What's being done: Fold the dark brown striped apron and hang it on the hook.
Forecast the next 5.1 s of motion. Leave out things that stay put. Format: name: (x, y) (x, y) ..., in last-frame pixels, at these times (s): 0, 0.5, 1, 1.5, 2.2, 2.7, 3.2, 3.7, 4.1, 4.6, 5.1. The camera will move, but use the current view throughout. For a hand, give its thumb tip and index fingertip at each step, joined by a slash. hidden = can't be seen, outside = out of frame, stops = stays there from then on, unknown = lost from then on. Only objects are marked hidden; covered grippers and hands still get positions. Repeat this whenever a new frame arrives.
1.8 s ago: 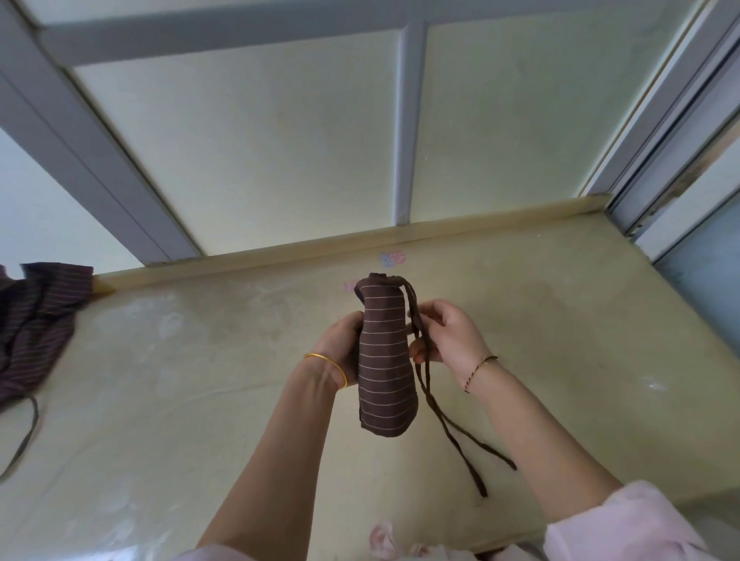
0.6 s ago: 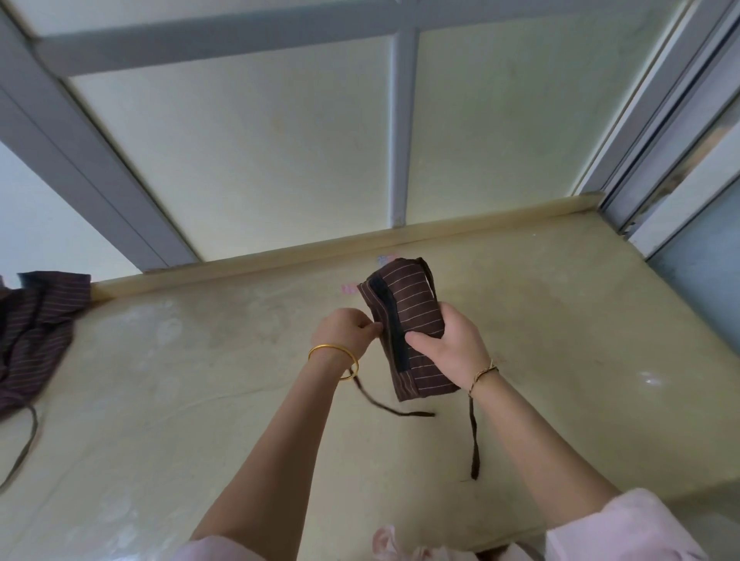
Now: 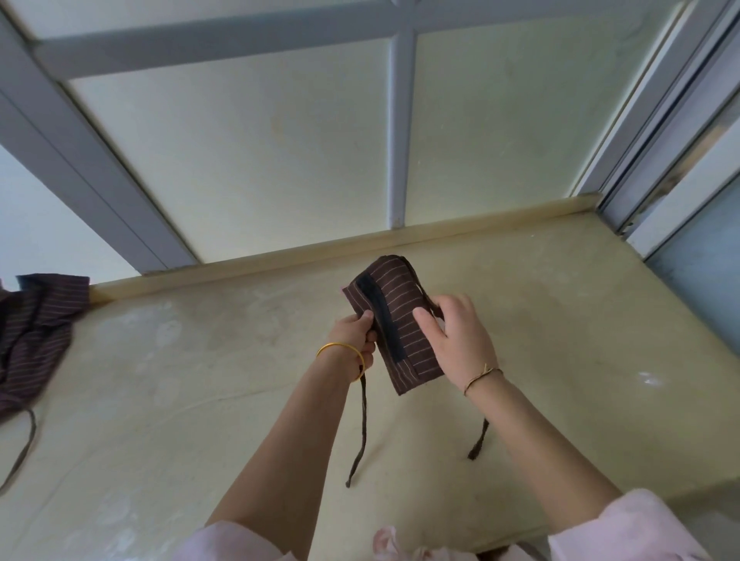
dark brown striped apron: (397, 323) (386, 291) (413, 338) (414, 354) (396, 396) (388, 392) (384, 385) (381, 385) (381, 392) (369, 380) (363, 380)
left hand: (372, 316)/(379, 325) (364, 301)/(366, 310) (386, 327)/(381, 339) (376, 355)/(374, 364) (388, 348)/(403, 346) (391, 360)/(386, 365) (377, 349)/(387, 348) (373, 351)/(389, 345) (377, 353)/(377, 349) (343, 347)/(339, 361) (337, 338)/(340, 351)
right hand: (414, 308)/(424, 305) (393, 359)/(376, 364) (420, 321)/(416, 338) (392, 341)/(407, 346) (410, 374)/(413, 382) (402, 326)/(389, 343) (382, 373)/(386, 373) (398, 349)/(381, 342) (391, 360)/(386, 357) (388, 349)/(399, 369) (390, 354)/(395, 368)

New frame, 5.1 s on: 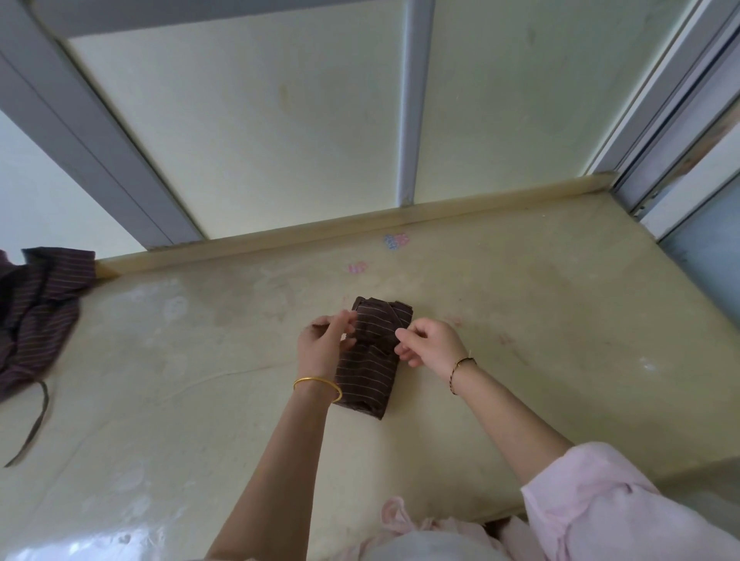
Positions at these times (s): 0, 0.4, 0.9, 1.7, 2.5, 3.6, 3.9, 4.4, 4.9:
dark brown striped apron: (372, 356) (373, 359) (372, 360) (370, 359) (378, 356) (374, 354) (376, 279) (371, 7) outside
left hand: (346, 315)/(350, 327) (380, 329)/(383, 330) (363, 319)/(363, 319) (340, 327)/(330, 309) (360, 340)/(365, 334) (359, 343)/(348, 326) (353, 267)/(362, 259) outside outside
right hand: (399, 331)/(404, 345) (382, 311)/(378, 329) (368, 337)/(373, 325) (375, 329)/(373, 326) (378, 330)/(371, 338) (395, 337)/(398, 332) (399, 273)/(388, 258) outside outside

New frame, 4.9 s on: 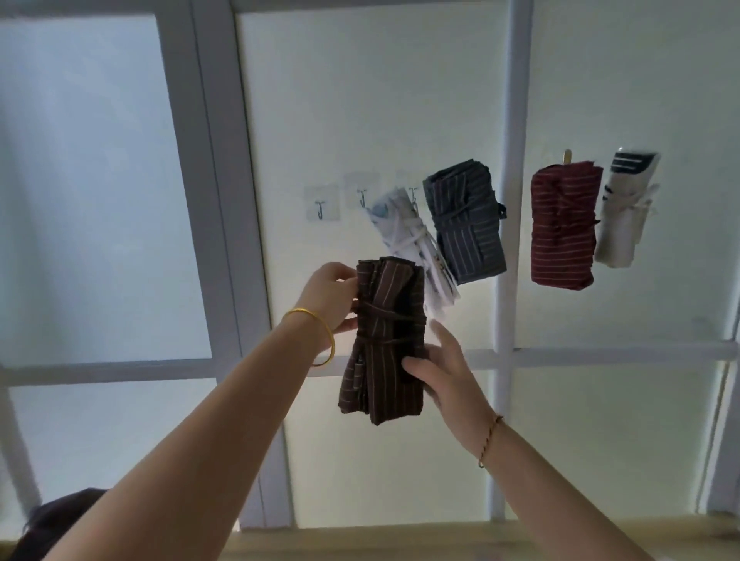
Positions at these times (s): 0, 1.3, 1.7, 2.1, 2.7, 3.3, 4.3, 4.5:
dark brown striped apron: (385, 339) (361, 276) (352, 223) (354, 248) (346, 271) (360, 272) (366, 234) (369, 236)
left hand: (361, 282)/(365, 279) (341, 276)/(339, 256) (332, 208)/(327, 186) (336, 232)/(332, 220) (326, 260)/(324, 238) (341, 252)/(354, 251) (343, 186)/(349, 179) (348, 185)/(363, 186)
right hand: (398, 361)/(415, 320) (362, 304)/(373, 292) (346, 254)/(359, 245) (350, 272)/(363, 269) (346, 298)/(358, 286) (374, 301)/(389, 304) (362, 257)/(373, 252) (360, 256)/(372, 251)

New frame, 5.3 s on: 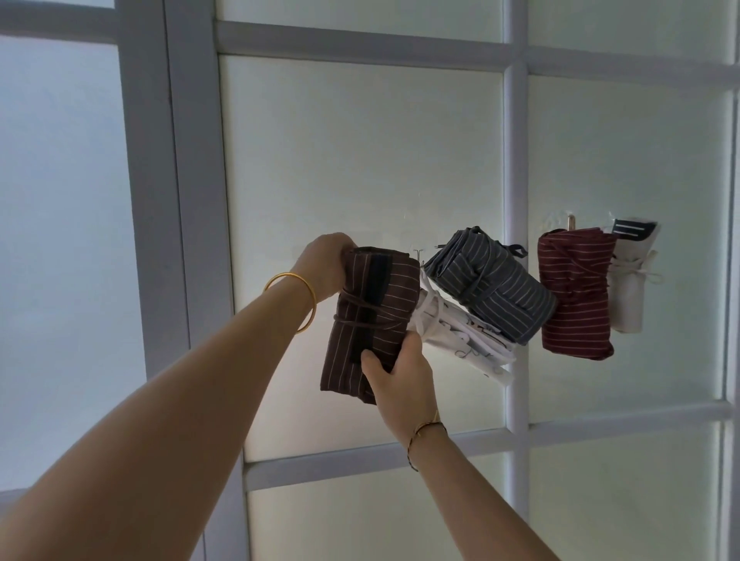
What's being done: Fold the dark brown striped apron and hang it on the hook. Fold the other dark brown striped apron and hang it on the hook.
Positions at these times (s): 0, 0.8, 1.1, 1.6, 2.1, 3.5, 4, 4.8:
dark brown striped apron: (371, 323) (364, 334) (368, 335) (374, 338) (372, 341) hidden hidden hidden
white patterned rolled apron: (460, 331) (437, 323) (436, 321) (424, 333) (425, 341) hidden hidden hidden
left hand: (342, 263)/(355, 260) (355, 281)/(369, 262) (353, 280)/(364, 263) (354, 292)/(358, 270) (348, 318)/(314, 283) outside outside outside
right hand: (365, 347)/(381, 340) (437, 348)/(443, 327) (434, 341)/(459, 322) (418, 334)/(435, 333) (437, 358)/(452, 333) outside outside outside

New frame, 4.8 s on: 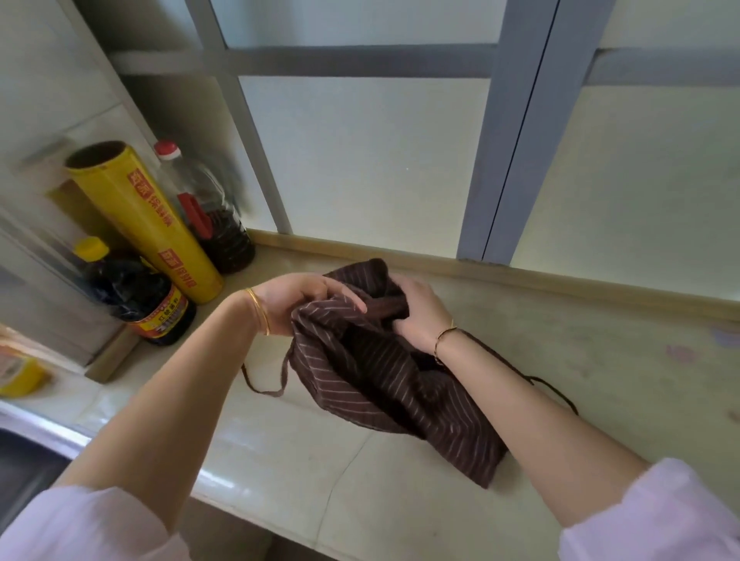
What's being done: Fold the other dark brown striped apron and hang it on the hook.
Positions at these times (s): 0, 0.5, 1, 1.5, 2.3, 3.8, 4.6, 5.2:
dark brown striped apron: (387, 370) (402, 369) (423, 361) (426, 386) (506, 495) outside outside (718, 517)
left hand: (330, 311)/(360, 315) (345, 259)/(343, 262) (425, 273)/(417, 229) (457, 235)/(451, 246) (465, 530)/(439, 479) outside outside (595, 389)/(585, 350)
right hand: (392, 316)/(380, 288) (543, 265)/(534, 262) (548, 240)/(523, 246) (505, 359)/(504, 356) (648, 549)/(647, 511) outside outside outside

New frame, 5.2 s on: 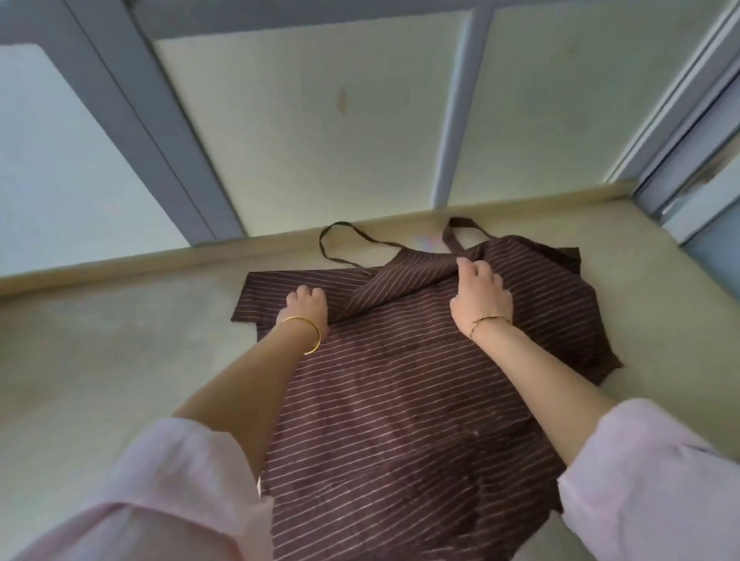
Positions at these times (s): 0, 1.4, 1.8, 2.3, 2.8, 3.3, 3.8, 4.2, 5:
dark brown striped apron: (416, 387) (417, 343) (410, 362) (435, 389) (443, 394) (452, 452) (396, 447) (362, 407) (369, 383)
left hand: (325, 325)/(315, 294) (390, 329)/(382, 296) (349, 345)/(340, 308) (543, 516)/(502, 498) (429, 505)/(437, 482) outside (253, 414)/(235, 400) (274, 334)/(273, 333) (297, 314)/(291, 315)
right hand: (463, 291)/(463, 260) (441, 287)/(436, 273) (477, 351)/(462, 340) (579, 410)/(581, 403) (585, 464)/(555, 431) (589, 517)/(582, 524) (477, 317)/(476, 325) (436, 289)/(444, 276) (408, 210)/(392, 215)

